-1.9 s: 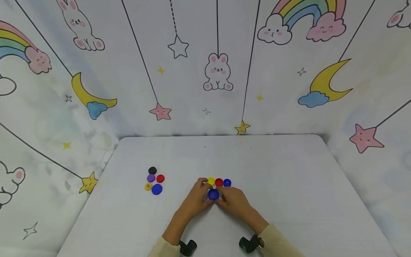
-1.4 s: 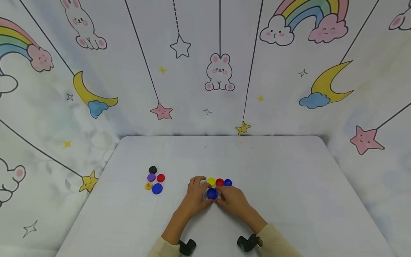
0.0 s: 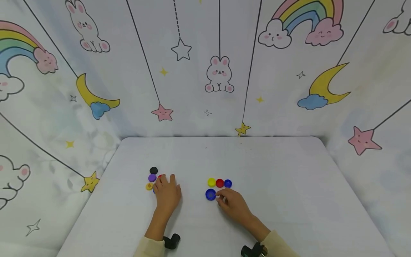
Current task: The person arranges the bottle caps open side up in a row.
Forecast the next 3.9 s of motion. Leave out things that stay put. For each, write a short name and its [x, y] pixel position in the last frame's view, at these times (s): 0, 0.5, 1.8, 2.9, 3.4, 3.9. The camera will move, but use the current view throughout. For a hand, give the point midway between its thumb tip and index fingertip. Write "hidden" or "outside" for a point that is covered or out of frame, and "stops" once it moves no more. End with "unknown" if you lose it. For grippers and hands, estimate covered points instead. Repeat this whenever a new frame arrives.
large blue bottle cap: hidden hidden [173, 187] [197, 182] [209, 185] [216, 189]
left hand: [176, 183] [170, 189] [174, 187] [201, 182] [212, 189] [216, 195]

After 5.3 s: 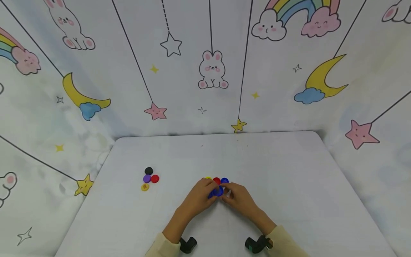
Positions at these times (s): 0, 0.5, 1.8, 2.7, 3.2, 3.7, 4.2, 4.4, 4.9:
left hand: [218, 195] [219, 196] [220, 196] [193, 180] [169, 177] [159, 182] [156, 185] [153, 185] [150, 188]
right hand: [222, 193] [221, 195] [224, 195] [225, 195] [225, 195] [225, 196] [225, 197] [226, 197] [231, 193]

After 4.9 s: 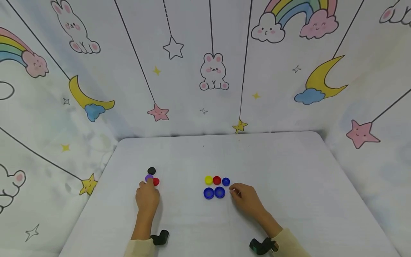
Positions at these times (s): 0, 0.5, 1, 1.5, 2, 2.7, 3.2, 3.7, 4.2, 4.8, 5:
small golden bottle cap: hidden hidden [170, 188] [171, 190] [172, 185] [173, 185] [175, 185] [181, 184] [188, 184] [199, 181] [204, 181]
left hand: [153, 188] [160, 189] [170, 189] [170, 193] [173, 186] [175, 186] [177, 186] [183, 185] [190, 186] [200, 185] [204, 186]

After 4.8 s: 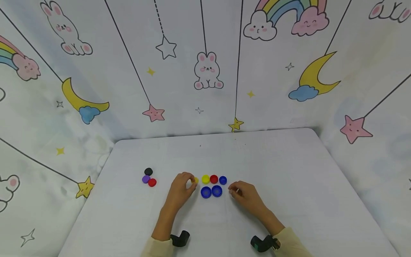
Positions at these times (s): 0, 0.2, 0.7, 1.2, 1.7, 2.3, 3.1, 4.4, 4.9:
small golden bottle cap: [195, 180] [200, 180] [213, 183] [222, 186] [226, 185] [228, 186] [232, 186] [224, 189] [224, 189]
left hand: [197, 184] [201, 185] [213, 188] [222, 190] [226, 189] [228, 189] [233, 189] [223, 186] [182, 179]
right hand: [231, 192] [228, 191] [222, 189] [225, 187] [228, 186] [229, 185] [234, 186] [231, 186] [230, 188]

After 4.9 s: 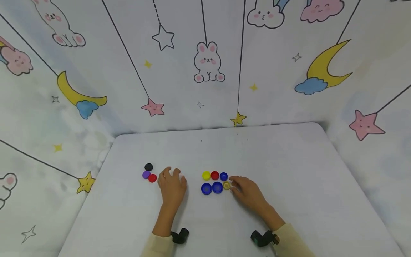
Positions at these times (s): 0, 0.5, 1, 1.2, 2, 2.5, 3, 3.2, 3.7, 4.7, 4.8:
red bottle cap: [152, 178] [152, 178] [153, 177] [153, 177] [173, 184] [185, 184] [199, 187] [204, 190] [208, 195] [209, 198] [209, 198]
left hand: [182, 176] [161, 182] [153, 180] [153, 180] [178, 184] [189, 184] [204, 189] [208, 191] [211, 197] [210, 203] [210, 203]
right hand: [231, 185] [230, 186] [233, 187] [233, 188] [230, 190] [229, 191] [222, 192] [219, 194] [216, 195] [213, 200] [213, 201]

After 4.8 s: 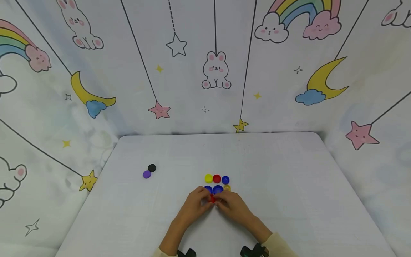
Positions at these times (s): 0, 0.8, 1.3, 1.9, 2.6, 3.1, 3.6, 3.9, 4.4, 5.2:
purple bottle cap: [147, 174] [147, 174] [147, 174] [147, 174] hidden hidden [163, 183] [169, 183] [187, 184] [210, 191]
left hand: [213, 204] [212, 209] [212, 210] [194, 194] [153, 176] [156, 182] [166, 182] [173, 182] [192, 184] [215, 193]

